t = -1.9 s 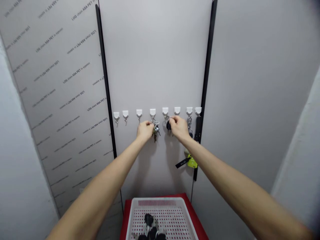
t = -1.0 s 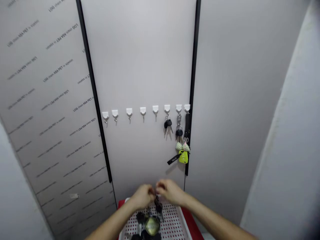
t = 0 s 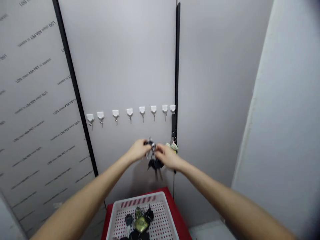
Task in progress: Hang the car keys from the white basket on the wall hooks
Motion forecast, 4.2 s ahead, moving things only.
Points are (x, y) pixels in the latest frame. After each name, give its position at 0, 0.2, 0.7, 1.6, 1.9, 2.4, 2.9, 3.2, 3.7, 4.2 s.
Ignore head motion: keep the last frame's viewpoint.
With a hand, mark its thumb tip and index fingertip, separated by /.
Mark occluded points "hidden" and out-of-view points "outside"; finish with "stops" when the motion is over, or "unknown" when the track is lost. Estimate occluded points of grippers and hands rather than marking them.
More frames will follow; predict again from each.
black strap keychain with neon green charm: (174, 139) (174, 139) (168, 144) (133, 218) (150, 223) (150, 223) (150, 223) (155, 224) (153, 196) (158, 171)
black keys with silver carabiner: (156, 163) (154, 208) (153, 212) hidden hidden hidden hidden hidden hidden hidden
black and silver keys on large ring: (149, 145) (143, 191) hidden hidden hidden hidden hidden hidden hidden hidden
left hand: (150, 146)/(151, 147) (144, 194)/(146, 193) (135, 217)/(138, 208) (128, 214)/(132, 204) (128, 177)/(129, 177) (138, 149)/(141, 169) (141, 171)/(145, 189) (149, 212)/(148, 215) (158, 207)/(160, 201) (161, 176)/(162, 172)
right hand: (156, 153)/(154, 155) (152, 197)/(149, 197) (169, 131)/(170, 133) (139, 218)/(139, 219) (151, 163)/(150, 180) (153, 146)/(153, 166) (147, 171)/(152, 190) (154, 212)/(159, 210) (148, 182)/(147, 180) (162, 145)/(158, 146)

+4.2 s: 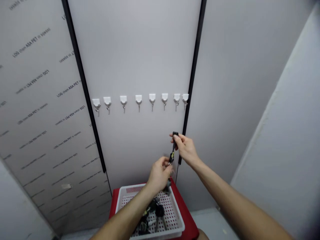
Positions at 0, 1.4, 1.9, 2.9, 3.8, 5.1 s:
black strap keychain with neon green charm: (171, 162) (187, 139) (179, 139) stops
black keys with silver carabiner: hidden hidden (158, 208) (157, 206) (156, 198) (177, 132)
left hand: (171, 166)/(172, 163) (192, 138)/(191, 134) (146, 197)/(147, 193) (151, 205)/(154, 199) (155, 199)/(156, 197) (169, 150)/(170, 142)
right hand: (174, 136)/(169, 136) (183, 110)/(183, 117) (158, 199)/(154, 196) (154, 184)/(154, 191) (159, 178)/(158, 183) (179, 120)/(178, 124)

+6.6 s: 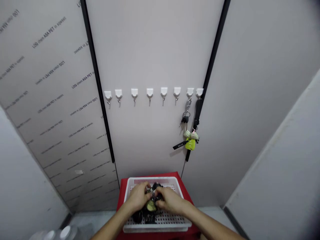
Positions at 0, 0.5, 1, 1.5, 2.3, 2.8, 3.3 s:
black and silver keys on large ring: hidden hidden hidden (163, 176) (178, 109) stops
black-headed keys on small ring: (162, 188) (162, 188) (162, 188) (162, 188) (162, 188) (162, 188) (156, 197)
left hand: (150, 195)/(151, 189) (163, 190)/(167, 182) (164, 206)/(167, 198) (166, 184)/(167, 174) (169, 119)/(173, 115) (159, 147)/(162, 145) (150, 200)/(152, 194)
right hand: (160, 204)/(156, 198) (160, 180)/(158, 178) (178, 218)/(171, 211) (165, 170)/(165, 169) (182, 100)/(183, 100) (179, 117)/(176, 112) (160, 201)/(154, 195)

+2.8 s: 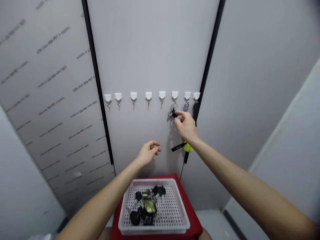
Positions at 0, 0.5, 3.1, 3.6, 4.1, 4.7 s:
black-headed keys on small ring: (159, 191) (154, 198) (163, 109) (162, 112) stops
left hand: (157, 148)/(160, 146) (148, 201)/(150, 195) unknown
right hand: (176, 120)/(174, 114) (158, 202)/(152, 196) (165, 101)/(163, 100) (166, 113)/(164, 106) (152, 200)/(148, 191) (158, 199)/(156, 198)

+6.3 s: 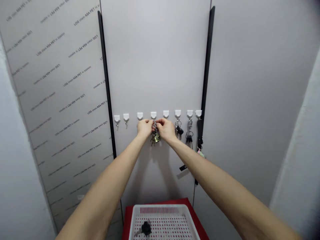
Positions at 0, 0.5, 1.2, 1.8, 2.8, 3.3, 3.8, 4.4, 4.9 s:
small round-headed black key set: (146, 228) (146, 228) (148, 220) (139, 130) stops
black keys with long blades: outside outside outside outside outside outside outside (147, 206) (146, 207)
left hand: (152, 121)/(154, 124) (150, 165)/(151, 164) (152, 228)/(155, 212) (139, 131)/(141, 134) outside/(155, 238) outside outside (139, 205)/(144, 202) (146, 201)/(146, 204)
right hand: (157, 124)/(154, 123) (158, 167)/(154, 161) (153, 214)/(150, 219) (140, 125)/(140, 125) outside outside outside (151, 205)/(149, 204) (150, 203)/(147, 202)

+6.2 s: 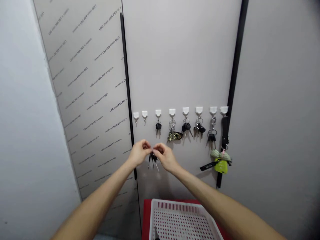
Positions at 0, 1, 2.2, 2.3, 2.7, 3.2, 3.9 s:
black keys with long blades: (153, 157) (145, 128) stops
chunky black key bunch: outside outside (153, 184) (147, 168) (135, 128) (137, 131) (137, 131)
left hand: (151, 150)/(150, 148) (147, 169)/(149, 166) (156, 189)/(158, 181) (149, 168)/(151, 164) (136, 124)/(136, 127) (140, 152)/(139, 152) (178, 141)/(159, 118)
right hand: (154, 150)/(153, 150) (158, 189)/(153, 184) (153, 177)/(152, 181) (147, 160)/(147, 163) (137, 120)/(136, 120) (148, 145)/(145, 142) (180, 139)/(191, 115)

